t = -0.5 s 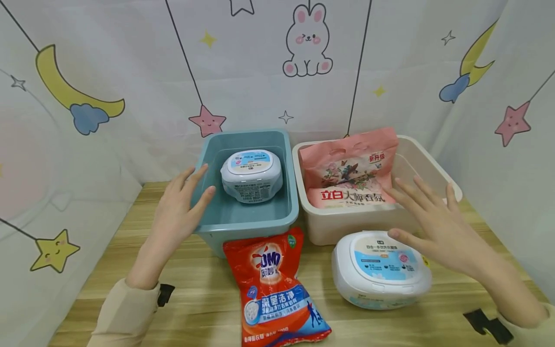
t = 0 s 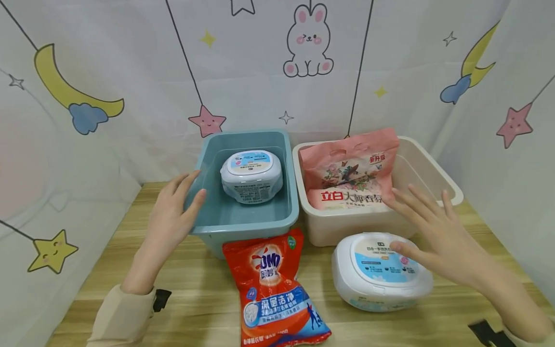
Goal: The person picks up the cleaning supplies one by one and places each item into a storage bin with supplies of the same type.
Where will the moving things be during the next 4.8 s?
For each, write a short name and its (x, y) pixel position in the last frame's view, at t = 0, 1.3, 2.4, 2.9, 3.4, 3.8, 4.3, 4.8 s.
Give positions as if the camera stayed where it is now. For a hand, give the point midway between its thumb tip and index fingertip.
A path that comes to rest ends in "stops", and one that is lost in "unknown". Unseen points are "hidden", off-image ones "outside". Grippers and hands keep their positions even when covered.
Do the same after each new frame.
left hand: (200, 180) (187, 188) (184, 190) (183, 194) (182, 196) (184, 201) stops
right hand: (382, 220) (375, 252) (377, 269) (375, 271) (374, 272) (372, 272) stops

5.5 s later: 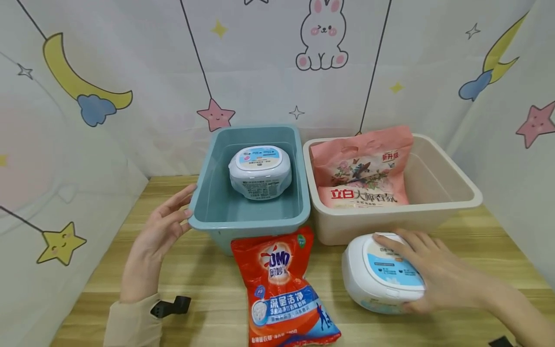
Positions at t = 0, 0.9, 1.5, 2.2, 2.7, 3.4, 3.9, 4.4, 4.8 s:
white laundry pod tub with blue label: (389, 273) (389, 271) (390, 271) (395, 268) (394, 262) (388, 250) (380, 242) (365, 230) (346, 219)
right hand: (379, 270) (381, 268) (382, 268) (386, 265) (386, 262) (377, 249) (369, 241) (355, 227) (338, 216)

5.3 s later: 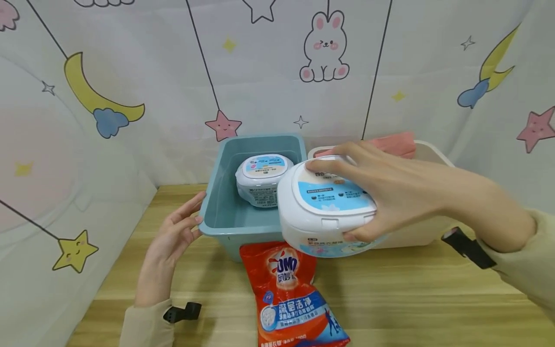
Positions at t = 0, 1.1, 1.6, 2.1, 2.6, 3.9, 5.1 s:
white laundry pod tub with blue label: (330, 206) (298, 181) (287, 176) (282, 176) (273, 178) (263, 191) (262, 197)
right hand: (321, 202) (281, 171) (272, 164) (263, 166) (254, 169) (244, 180) (242, 189)

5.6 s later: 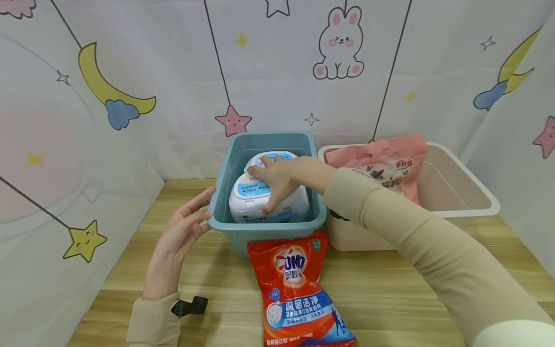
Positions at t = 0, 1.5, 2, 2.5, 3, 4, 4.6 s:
right hand: (250, 189) (254, 198) (254, 201) (259, 202) (263, 202) (270, 207) (278, 206)

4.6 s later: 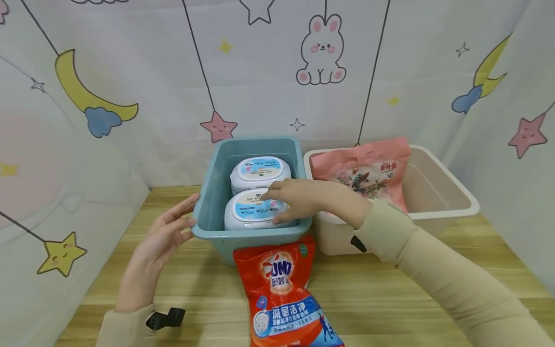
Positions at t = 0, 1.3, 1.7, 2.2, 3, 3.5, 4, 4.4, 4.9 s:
left hand: (197, 205) (191, 202) (189, 199) (190, 193) (204, 194) (223, 207) (242, 220) (257, 233) (276, 262)
right hand: (263, 211) (287, 210) (298, 211) (313, 211) (346, 210) (372, 218) (391, 214) (406, 210) (415, 207)

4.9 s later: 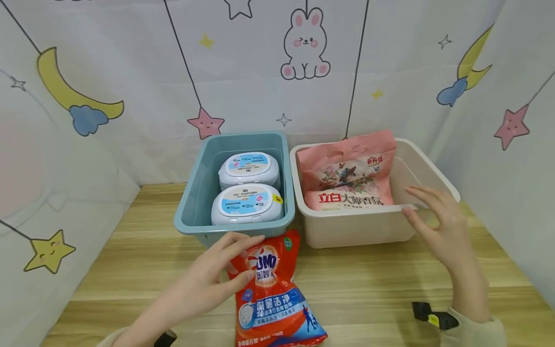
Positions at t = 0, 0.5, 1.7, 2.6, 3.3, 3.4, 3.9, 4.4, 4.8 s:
red OMO detergent bag: (270, 289) (270, 289) (270, 289) (269, 292) (270, 294) (270, 295) (269, 297) (270, 302) (272, 309)
left hand: (257, 255) (271, 273) (283, 310) (283, 326) (286, 328) (286, 328) (280, 325) stops

